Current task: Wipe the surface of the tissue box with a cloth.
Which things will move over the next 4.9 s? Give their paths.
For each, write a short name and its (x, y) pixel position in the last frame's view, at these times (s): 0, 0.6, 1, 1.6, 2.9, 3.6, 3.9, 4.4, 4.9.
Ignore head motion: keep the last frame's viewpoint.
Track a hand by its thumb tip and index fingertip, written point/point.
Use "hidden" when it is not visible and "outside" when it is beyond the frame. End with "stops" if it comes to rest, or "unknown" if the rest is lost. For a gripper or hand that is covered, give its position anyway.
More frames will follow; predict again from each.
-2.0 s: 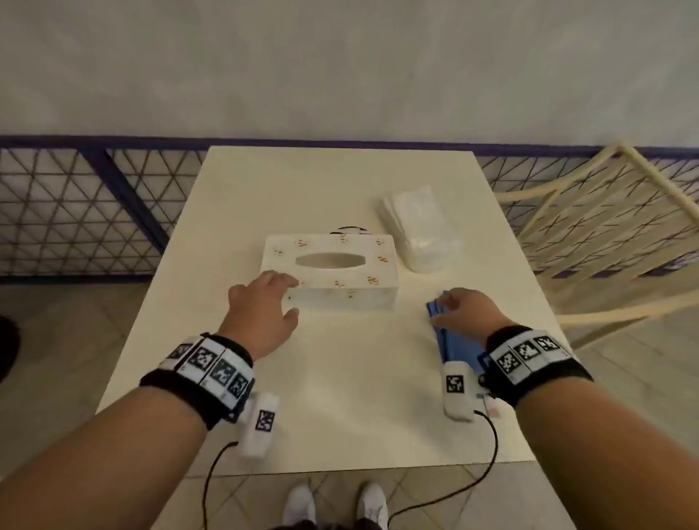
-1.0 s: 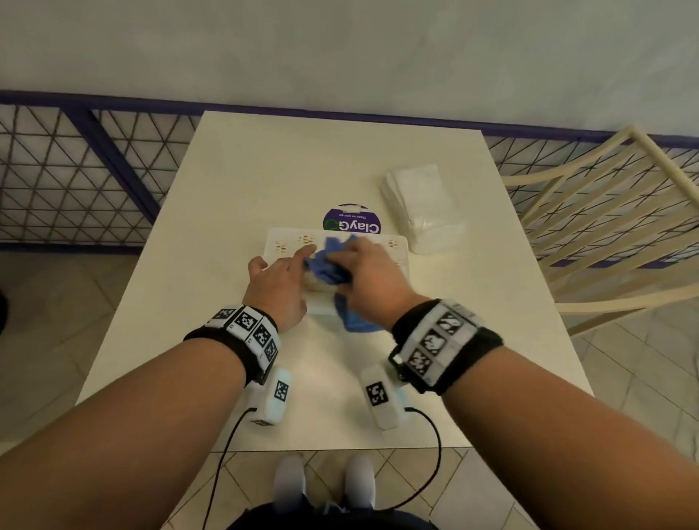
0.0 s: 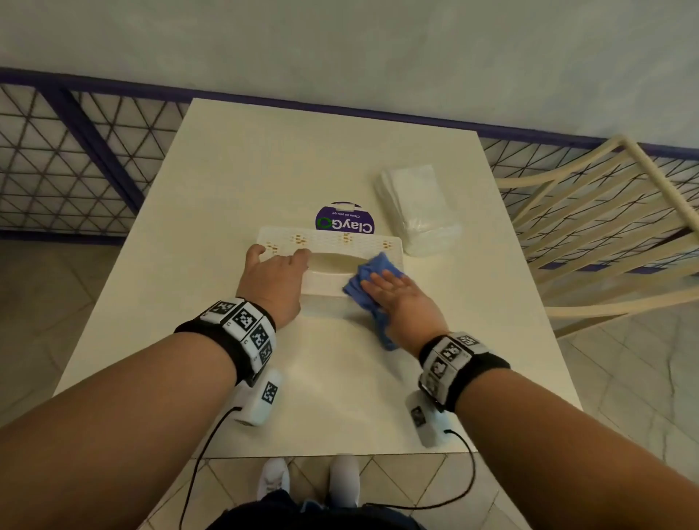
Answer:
white tissue box cover: (330, 266) (329, 264) (321, 273) (305, 266) (327, 317) (328, 315) (319, 321) (320, 326) (341, 292)
blue cloth: (371, 290) (355, 288) (427, 297) (374, 270) (357, 348) (277, 364) (385, 303) (356, 330) (347, 319)
left hand: (289, 294)/(306, 253) (289, 287)/(305, 259) (283, 284)/(306, 248) (328, 299)/(337, 281) (298, 323)/(317, 298) (268, 324)/(312, 285) (268, 320)/(314, 284) (275, 321)/(317, 286) (333, 363)/(323, 285)
right hand: (380, 316)/(363, 274) (370, 310)/(345, 276) (441, 269)/(438, 243) (357, 296)/(353, 268) (348, 313)/(338, 291) (298, 402)/(267, 389) (387, 305)/(370, 285) (364, 334)/(343, 315) (359, 344)/(338, 326)

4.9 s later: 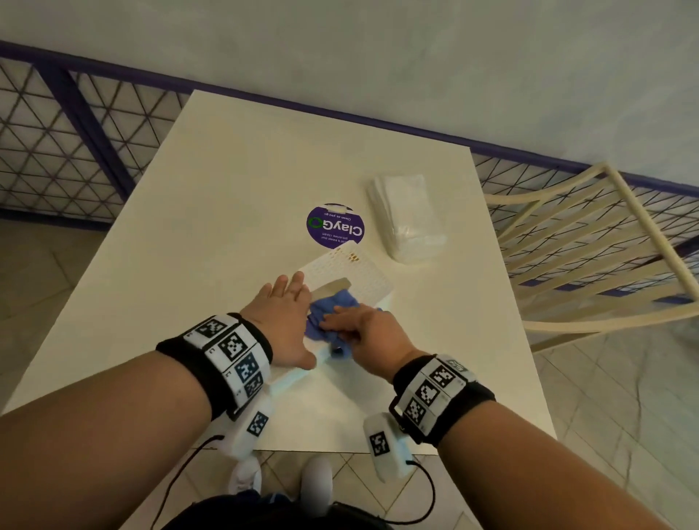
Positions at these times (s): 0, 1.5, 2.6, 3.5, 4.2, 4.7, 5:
white tissue box cover: (328, 291) (314, 315) (319, 310) (370, 287) (364, 293) (364, 290) (353, 299)
blue cloth: (331, 317) (354, 293) (370, 300) (477, 307) (391, 247) (415, 226) (435, 285)
left hand: (314, 360)/(310, 282) (313, 361)/(316, 278) (308, 353)/(308, 303) (362, 280)/(357, 271) (356, 269)/(372, 258) (347, 279)/(362, 256) (326, 300)/(346, 275)
right hand: (341, 342)/(322, 323) (348, 313)/(340, 282) (354, 317)/(356, 283) (512, 271)/(501, 257) (381, 261)/(392, 220) (403, 235)/(418, 192) (423, 230)/(427, 222)

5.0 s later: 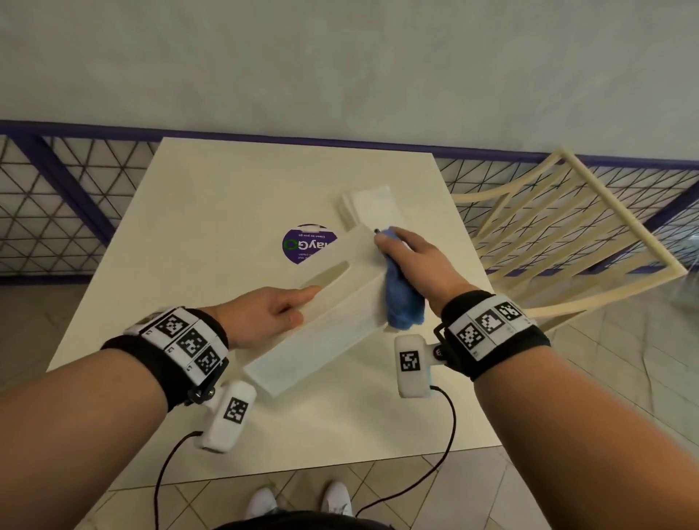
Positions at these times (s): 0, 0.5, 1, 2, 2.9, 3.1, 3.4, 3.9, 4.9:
white tissue box cover: (325, 311) (272, 267) (315, 264) (294, 233) (292, 256) (295, 260) (291, 254) (285, 272) (286, 282)
white tissue box base plate: hidden hidden hidden (313, 279) (308, 296) (303, 301) (289, 297) (292, 310) (288, 322)
blue cloth: (401, 286) (354, 295) (356, 258) (360, 288) (355, 277) (344, 273) (359, 263) (345, 262) (361, 278)
left hand: (300, 316)/(318, 290) (328, 332)/(328, 263) (304, 293)/(301, 234) (277, 287)/(247, 217) (280, 303)/(252, 192) (291, 295)/(281, 214) (272, 295)/(247, 222) (275, 315)/(251, 248) (251, 327)/(235, 254)
right hand: (379, 237)/(386, 229) (346, 247)/(352, 249) (342, 244)/(358, 222) (325, 289)/(362, 219) (339, 292)/(335, 230) (328, 291)/(318, 223) (313, 290)/(347, 212) (337, 285)/(345, 203) (353, 319)/(360, 236)

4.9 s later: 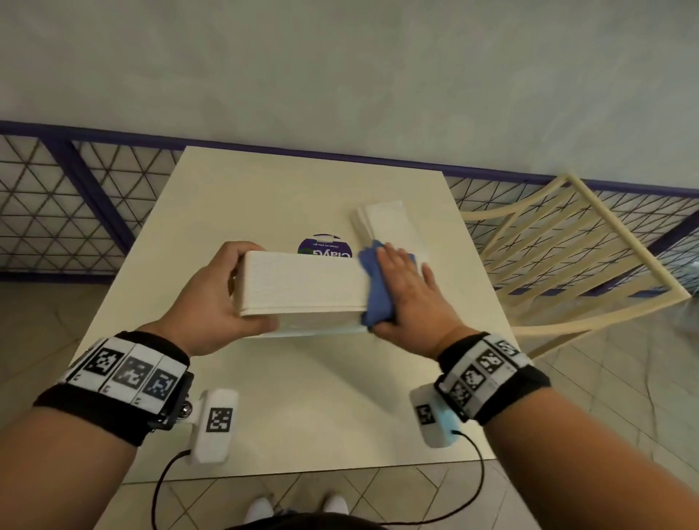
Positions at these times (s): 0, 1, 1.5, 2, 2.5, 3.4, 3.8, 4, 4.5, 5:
white tissue box cover: (311, 286) (312, 292) (309, 287) (315, 288) (337, 285) (370, 263) (322, 278) (329, 278) (331, 273) (269, 304)
white tissue box base plate: (311, 325) hidden hidden hidden (331, 326) hidden hidden hidden hidden hidden
blue cloth: (379, 286) (361, 286) (350, 291) (364, 282) (405, 289) (327, 289) (376, 276) (379, 303) (394, 315) (421, 385)
left hand: (280, 327)/(267, 258) (300, 316)/(303, 269) (299, 309)/(301, 268) (301, 316)/(307, 263) (297, 324)/(301, 260) (317, 295)/(306, 259) (314, 315)/(297, 251) (319, 319)/(296, 256) (319, 307)/(296, 257) (313, 337)/(332, 311)
right hand: (371, 325)/(380, 246) (363, 313)/(339, 254) (356, 331)/(330, 270) (360, 319)/(343, 249) (370, 307)/(390, 235) (300, 334)/(290, 246) (352, 291)/(373, 223) (346, 308)/(367, 247) (404, 291)/(390, 263) (422, 350)/(408, 325)

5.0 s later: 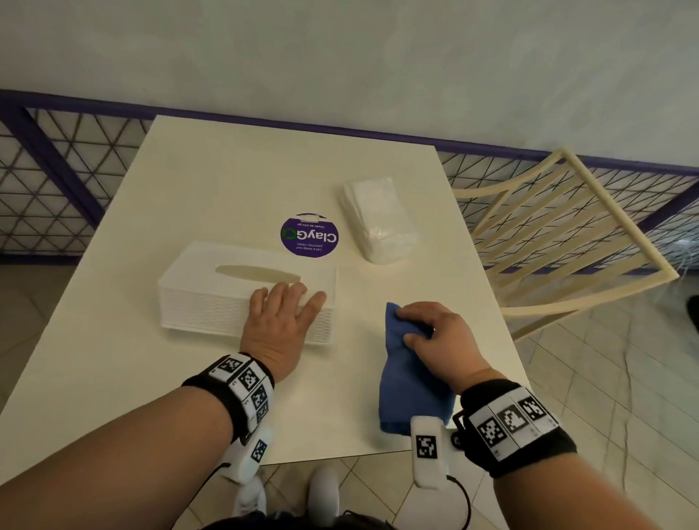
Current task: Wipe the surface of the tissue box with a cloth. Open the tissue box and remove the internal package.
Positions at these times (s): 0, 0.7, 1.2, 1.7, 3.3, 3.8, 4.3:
white tissue box cover: (247, 291) (290, 279) (290, 276) (289, 274) hidden (207, 212) (207, 212)
blue cloth: (408, 374) (401, 321) (374, 320) stops
left hand: (295, 325)/(316, 297) (337, 330)/(344, 280) (265, 362)/(269, 346) (277, 358)/(273, 333) unknown
right hand: (409, 337)/(396, 311) (393, 344)/(396, 300) (304, 304)/(297, 265) (283, 311)/(272, 274) unknown

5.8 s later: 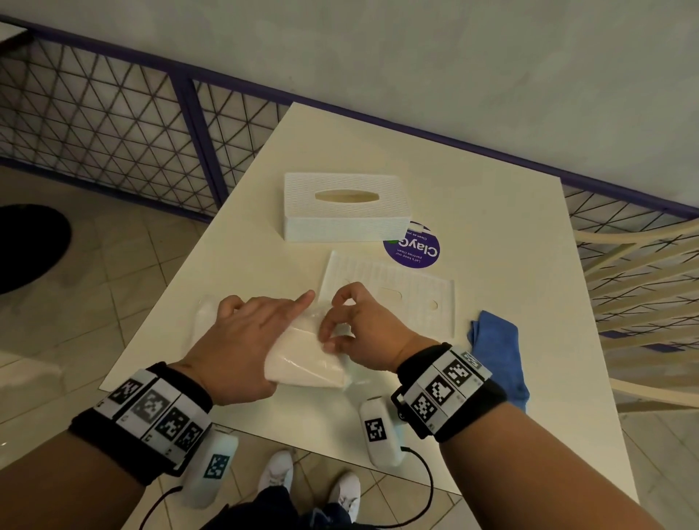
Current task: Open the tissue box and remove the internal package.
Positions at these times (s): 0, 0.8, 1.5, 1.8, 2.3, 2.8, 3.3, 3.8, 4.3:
stack of white tissues: (293, 350) (281, 352) (269, 349) (268, 350) (259, 349) (285, 346) (334, 331) (390, 283) (417, 326)
clear plastic wrapper: (293, 350) (286, 351) (269, 349) (268, 350) (259, 349) (253, 345) (220, 336) (285, 345) (285, 345)
left hand: (276, 387)/(309, 293) (259, 400)/(288, 302) (248, 334)/(249, 298) (243, 326)/(244, 297) (196, 317)/(209, 291) (189, 324)/(161, 288) (161, 314)/(153, 292) (359, 263)/(317, 226) (373, 341)/(370, 304)
right hand: (327, 344)/(321, 337) (376, 360)/(363, 359) (308, 346)/(318, 312) (309, 354)/(320, 318) (317, 340)/(317, 323) (321, 340)/(342, 353) (375, 325)/(379, 315) (434, 281)/(430, 255) (468, 339)/(470, 332)

